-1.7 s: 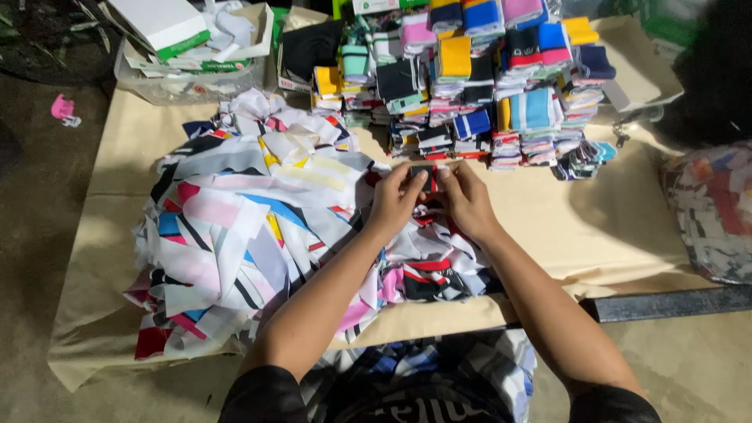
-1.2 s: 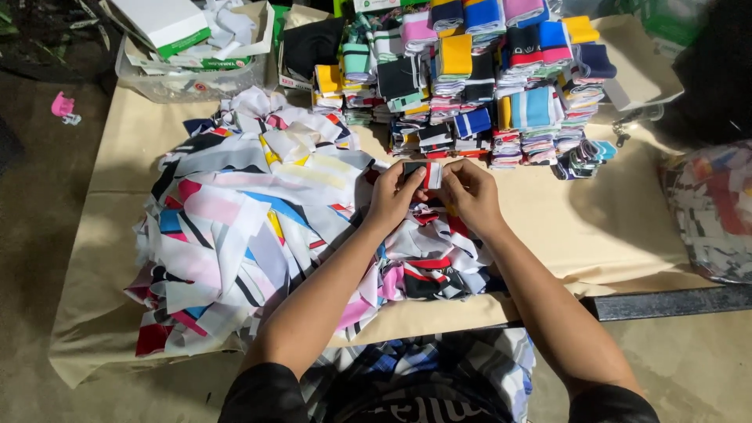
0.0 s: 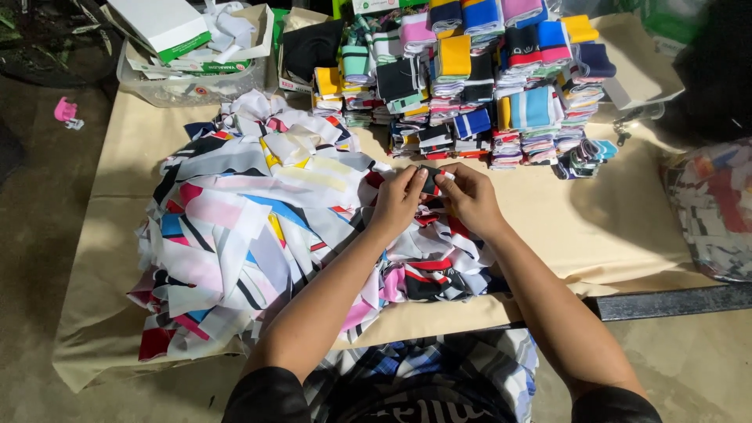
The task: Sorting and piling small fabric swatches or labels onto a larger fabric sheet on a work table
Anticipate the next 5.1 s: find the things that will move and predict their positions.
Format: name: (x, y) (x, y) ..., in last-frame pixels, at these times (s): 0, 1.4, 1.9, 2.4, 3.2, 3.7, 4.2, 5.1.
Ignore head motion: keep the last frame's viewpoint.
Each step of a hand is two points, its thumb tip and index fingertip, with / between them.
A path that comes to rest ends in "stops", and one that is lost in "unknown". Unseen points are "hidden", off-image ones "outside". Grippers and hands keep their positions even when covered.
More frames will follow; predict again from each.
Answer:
folded black, red and white fabric swatch: (431, 180) (433, 175) (446, 168) (432, 178) (463, 163) (436, 178) (439, 178) (528, 159)
left hand: (426, 168)/(426, 186) (427, 172)/(428, 176) (430, 173)/(431, 176) (438, 178)/(436, 172) (439, 204)/(440, 197) (433, 175)/(434, 180) (430, 175)/(430, 180) (431, 188)/(434, 189)
right hand: (437, 175)/(434, 179) (437, 174)/(437, 172) (459, 154)/(457, 161) (441, 169)/(442, 175) (470, 158)/(470, 161) (444, 172)/(442, 176) (446, 174)/(444, 178) (543, 154)/(539, 154)

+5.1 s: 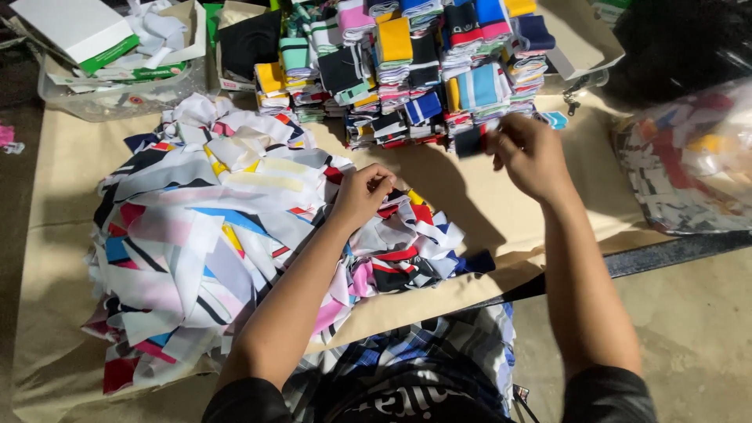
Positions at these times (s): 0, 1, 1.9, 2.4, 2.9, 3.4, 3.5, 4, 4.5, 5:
folded black, red and white fabric swatch: (474, 141) (497, 154) (489, 155) stops
navy, orange and white fabric strip: hidden hidden hidden (377, 178) (395, 176) (413, 166) (411, 169) (392, 180) (391, 161) (365, 168)
left hand: (390, 179)/(393, 179) (396, 187)/(398, 186) (402, 191)/(399, 186) (379, 177)/(382, 168) (398, 175)/(389, 181) (401, 180)/(388, 186) (391, 179)/(387, 180) (387, 182)/(391, 179) (421, 202)/(408, 207) (336, 146)/(351, 137)
right hand: (493, 133)/(489, 133) (510, 151)/(513, 143) (493, 147)/(501, 148) (385, 168)/(384, 161) (407, 161)/(403, 168) (457, 143)/(446, 157) (463, 139)/(452, 153) (394, 184)/(390, 161) (430, 137)/(422, 146) (400, 186)/(405, 195)

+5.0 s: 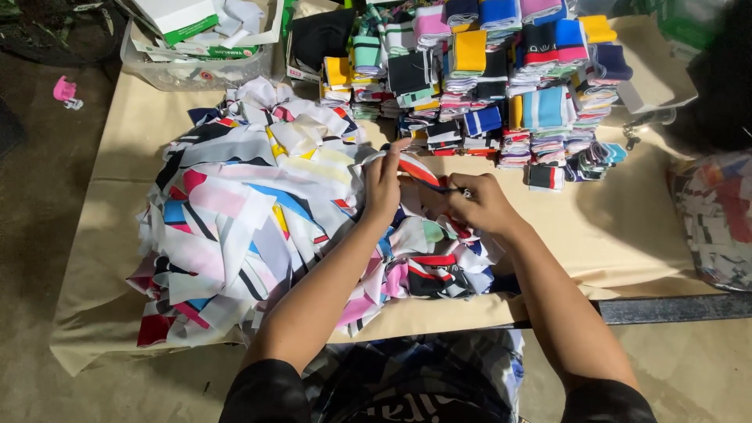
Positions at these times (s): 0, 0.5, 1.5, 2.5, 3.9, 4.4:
navy, orange and white fabric strip: (417, 172) (416, 168) (451, 187) (443, 179) (447, 171) (459, 184)
left hand: (394, 146)/(408, 139) (449, 173)/(448, 163) (440, 198)/(429, 207) (423, 168)/(416, 157) (418, 177)/(447, 153) (439, 180)/(439, 183)
right hand: (449, 194)/(453, 204) (437, 199)/(439, 155) (461, 179)/(456, 177) (415, 221)/(418, 200) (424, 201)/(435, 179) (474, 157)/(476, 152)

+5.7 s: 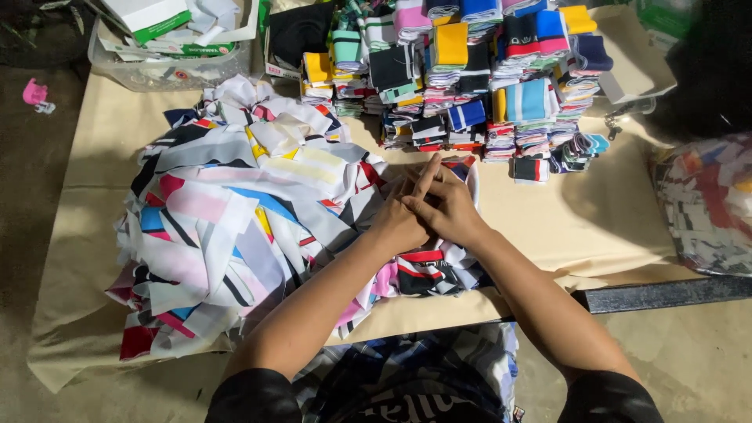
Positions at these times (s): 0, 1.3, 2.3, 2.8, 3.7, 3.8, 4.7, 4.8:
navy, orange and white fabric strip: (456, 174) (404, 190) (393, 171) (404, 182) (385, 170) (388, 191) (403, 191) (404, 191)
left hand: (447, 215)/(438, 210) (403, 180)/(406, 165) (368, 170)/(383, 156) (391, 184)/(407, 161) (375, 176)/(378, 179) (378, 176)/(380, 185) (408, 197)/(410, 177) (411, 203)/(412, 179)
right hand: (402, 201)/(410, 194) (388, 198)/(375, 188) (446, 167)/(428, 156) (403, 190)/(412, 197) (388, 211)/(390, 200) (405, 198)/(405, 198) (421, 183)/(419, 178) (419, 181)/(415, 183)

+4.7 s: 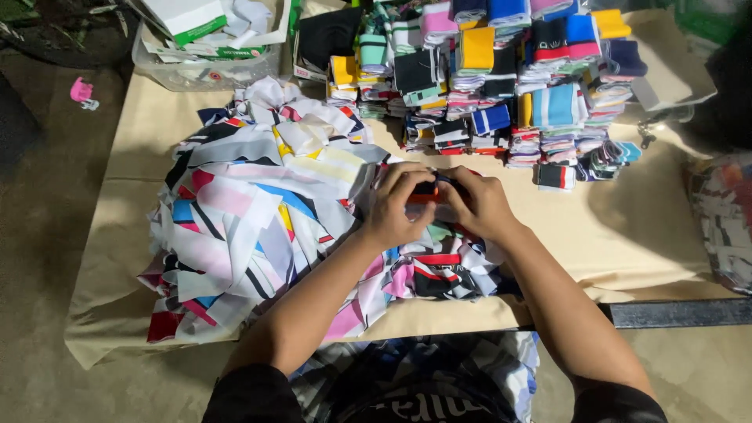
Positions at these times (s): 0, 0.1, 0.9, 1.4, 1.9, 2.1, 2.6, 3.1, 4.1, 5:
navy, orange and white fabric strip: (428, 193) (429, 194) (427, 191) (434, 182) (436, 189) (432, 190) (454, 180) (425, 168) (437, 179) (424, 168)
left hand: (433, 200)/(435, 180) (435, 206)/(437, 181) (425, 195)/(433, 178) (433, 195)/(437, 170) (421, 199)/(431, 200) (422, 199)/(428, 202) (431, 208)/(448, 209) (397, 168)/(401, 172) (414, 179)/(425, 188) (404, 180)/(401, 165)
right hand: (446, 186)/(444, 181) (444, 184)/(439, 186) (436, 185)/(437, 187) (443, 179)/(443, 186) (454, 175)/(450, 172) (436, 189)/(442, 180) (472, 172)/(468, 159) (460, 181)/(459, 170) (475, 163)/(465, 171) (470, 167)/(460, 167)

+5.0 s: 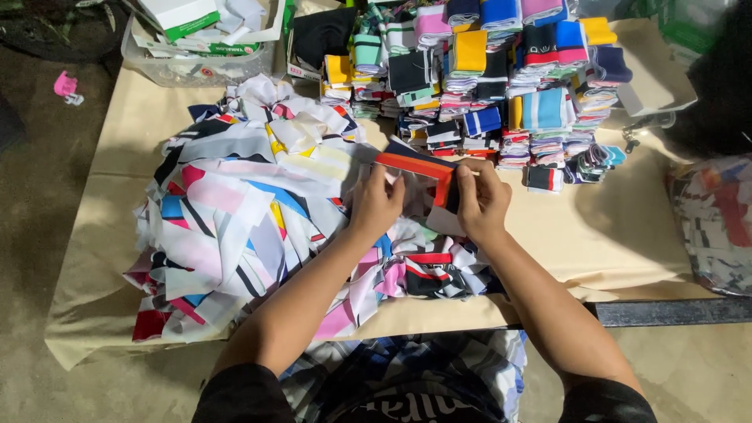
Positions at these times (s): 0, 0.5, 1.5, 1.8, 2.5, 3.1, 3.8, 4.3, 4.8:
navy, orange and white fabric strip: (418, 168) (387, 172) (403, 167) (404, 175) (453, 206) (412, 190) (415, 188) (424, 178) (429, 178)
left hand: (398, 180)/(395, 165) (383, 182)/(378, 171) (382, 165)/(382, 171) (378, 160)/(376, 168) (421, 184)/(413, 151) (398, 178)/(393, 185) (415, 195)/(405, 189) (418, 193)/(405, 179) (390, 160)/(387, 164)
right hand: (463, 168)/(454, 167) (411, 198)/(408, 181) (424, 191)/(435, 199) (431, 193)/(438, 196) (444, 196)/(448, 203) (440, 188)/(447, 200) (429, 187)/(426, 190) (455, 159)/(451, 159) (473, 145)/(472, 155)

